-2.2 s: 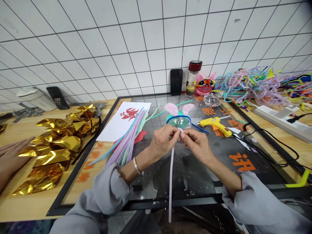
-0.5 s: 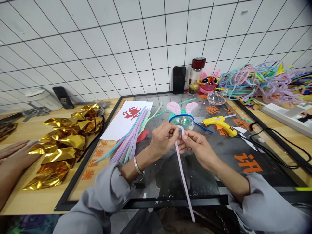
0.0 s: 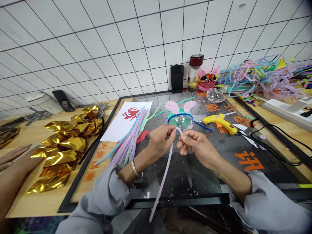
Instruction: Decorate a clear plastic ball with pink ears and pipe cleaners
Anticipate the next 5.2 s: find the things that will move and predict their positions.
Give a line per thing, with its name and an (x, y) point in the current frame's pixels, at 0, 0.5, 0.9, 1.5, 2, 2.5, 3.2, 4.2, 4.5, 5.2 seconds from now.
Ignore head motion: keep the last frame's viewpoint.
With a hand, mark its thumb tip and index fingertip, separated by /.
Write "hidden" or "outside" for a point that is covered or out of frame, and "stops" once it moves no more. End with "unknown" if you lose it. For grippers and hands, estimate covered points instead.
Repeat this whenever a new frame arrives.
long lilac pipe cleaner: (165, 172) (188, 181) (208, 175) (221, 169) (224, 171) (225, 169) (226, 174) (148, 94) (166, 115) (173, 112)
clear plastic ball with pink ears: (180, 120) (180, 120) (180, 120) (180, 120) (180, 120) (180, 120) (180, 120) (180, 120) (180, 123) (172, 123)
left hand: (173, 130)/(175, 132) (175, 131)/(174, 134) (176, 130)/(177, 131) (178, 138)/(182, 135) (179, 139)/(183, 137) (178, 137)/(180, 136) (180, 140)/(179, 139) (165, 128)/(162, 125) (169, 129)/(166, 120) (164, 127)/(162, 123)
right hand: (179, 135)/(181, 141) (178, 138)/(181, 144) (179, 136)/(182, 142) (179, 140)/(181, 146) (179, 140)/(181, 147) (180, 140)/(181, 146) (178, 144)/(181, 147) (189, 128)/(196, 112) (184, 132)/(187, 111) (175, 128)/(179, 123)

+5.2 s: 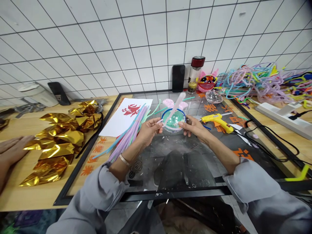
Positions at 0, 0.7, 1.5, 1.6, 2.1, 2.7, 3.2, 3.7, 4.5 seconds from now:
long lilac pipe cleaner: (174, 109) (171, 164) (181, 166) (181, 172) (186, 174) (203, 120) (223, 96) (210, 97) (224, 98)
clear plastic ball with pink ears: (174, 119) (167, 119) (170, 108) stops
small red-handled scissors: hidden (182, 124) (193, 117) (196, 115) (190, 123) hidden hidden hidden hidden
left hand: (165, 124)/(162, 120) (164, 125)/(165, 120) (163, 124)/(165, 120) (166, 125)/(167, 122) (177, 130)/(176, 125) (183, 127)/(180, 128) (181, 125)/(178, 128) (182, 128)/(179, 131) (184, 134)/(180, 138)
right hand: (175, 125)/(179, 121) (180, 118)/(179, 117) (195, 123)/(193, 113) (196, 122)/(193, 112) (194, 129)/(192, 124) (181, 127)/(180, 131) (180, 128)/(182, 130) (180, 127)/(184, 132) (184, 124)/(186, 129)

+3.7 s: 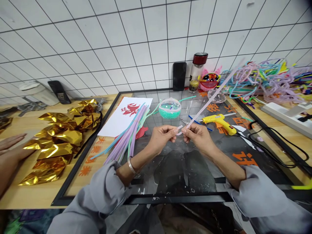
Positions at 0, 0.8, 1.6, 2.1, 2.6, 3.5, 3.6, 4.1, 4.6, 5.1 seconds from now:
long lilac pipe cleaner: (213, 98) (228, 99) (183, 95) (236, 110) (236, 123) (222, 96) (222, 97) (184, 82) (177, 89) (172, 92)
small red-handled scissors: hidden hidden hidden hidden hidden (189, 129) (190, 129) (197, 135) (191, 138) (190, 139)
left hand: (182, 130)/(179, 132) (184, 136)/(179, 140) (180, 139)/(177, 144) (179, 129)/(178, 134) (184, 133)/(182, 139) (180, 136)/(177, 139) (180, 135)/(176, 138) (177, 129)/(172, 133) (179, 131)/(173, 135) (181, 135)/(177, 140)
right hand: (180, 129)/(184, 134) (184, 126)/(186, 131) (179, 132)/(184, 135) (183, 127)/(185, 130) (181, 129)/(182, 133) (196, 131)/(192, 128) (198, 133)/(193, 129) (197, 139)/(192, 132) (187, 143)/(183, 137) (185, 145)/(180, 141)

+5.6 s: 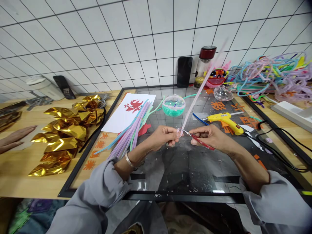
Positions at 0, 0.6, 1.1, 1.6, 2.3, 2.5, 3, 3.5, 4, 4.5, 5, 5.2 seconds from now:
long lilac pipe cleaner: (201, 88) (197, 101) stops
clear plastic ball with pink ears: (174, 105) (174, 105) (174, 105) (174, 105) (189, 112) (196, 119) (190, 119) (179, 114) (181, 115) (181, 115) (177, 113) (181, 110)
small red-handled scissors: (198, 139) (202, 143) (199, 132) (192, 125) stops
small folded lilac pipe cleaner piece: hidden (180, 136) (173, 123) (156, 102) (172, 111) (180, 117) (174, 116) (165, 110) (170, 113) (171, 114) (164, 109) (166, 108)
yellow hot glue gun: (226, 120) (226, 120) (226, 120) (226, 120) (226, 120) (226, 120) (226, 120) (226, 120) (221, 120) (231, 118) (234, 119) (234, 119)
left hand: (184, 135)/(181, 139) (186, 138)/(182, 142) (177, 123)/(174, 130) (158, 100)/(156, 105) (175, 109)/(173, 113) (183, 114)/(180, 119) (178, 115)/(176, 119) (167, 110)/(165, 115) (172, 115)/(172, 119) (173, 116)/(173, 121) (166, 111)/(169, 113) (166, 108)/(170, 109)
right hand: (189, 144)/(186, 142) (192, 145)/(192, 144) (199, 134)/(195, 126) (194, 115)/(187, 113) (198, 113)/(196, 106) (205, 120)/(202, 110) (195, 127)/(198, 110) (184, 124)/(187, 107) (212, 120)/(217, 114) (226, 120)/(234, 116) (181, 119)/(182, 113) (184, 118)/(186, 107)

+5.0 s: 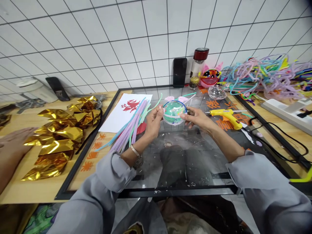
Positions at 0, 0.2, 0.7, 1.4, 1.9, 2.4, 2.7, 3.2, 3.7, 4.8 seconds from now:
clear plastic ball with pink ears: (174, 112) (177, 108) (179, 111) (180, 112) (180, 112) (178, 111) (177, 109) stops
small folded lilac pipe cleaner piece: (161, 109) (163, 107) (167, 110) (166, 113) (168, 114) (177, 112) (173, 108) (173, 109) stops
left hand: (163, 110)/(166, 112) (163, 107)/(167, 109) (167, 110)/(169, 115) (167, 114)/(169, 117) (168, 115)/(169, 117) (176, 113)/(178, 112) (172, 110)/(175, 109) stops
right hand: (177, 117)/(179, 112) (181, 116)/(182, 106) (184, 121)/(185, 104) (183, 123)/(186, 104) (185, 122)/(184, 105) (183, 121)/(183, 105) (188, 116)/(187, 110) (183, 118)/(184, 115) (184, 116)/(185, 116) (183, 117)/(182, 120)

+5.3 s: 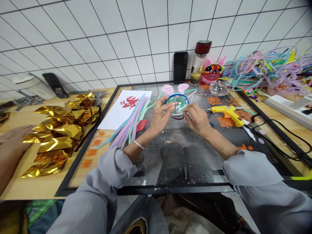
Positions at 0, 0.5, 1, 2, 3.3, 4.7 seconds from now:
small folded lilac pipe cleaner piece: (175, 104) (175, 105) (175, 105) (170, 105) (171, 108) (168, 106)
left hand: (175, 107)/(177, 104) (174, 107)/(178, 104) (174, 107)/(177, 105) (170, 106)/(173, 105) (172, 111)/(176, 110) (167, 107)/(171, 106)
right hand: (185, 114)/(182, 114) (185, 111)/(188, 104) (187, 112)/(189, 102) (186, 113)/(188, 104) stops

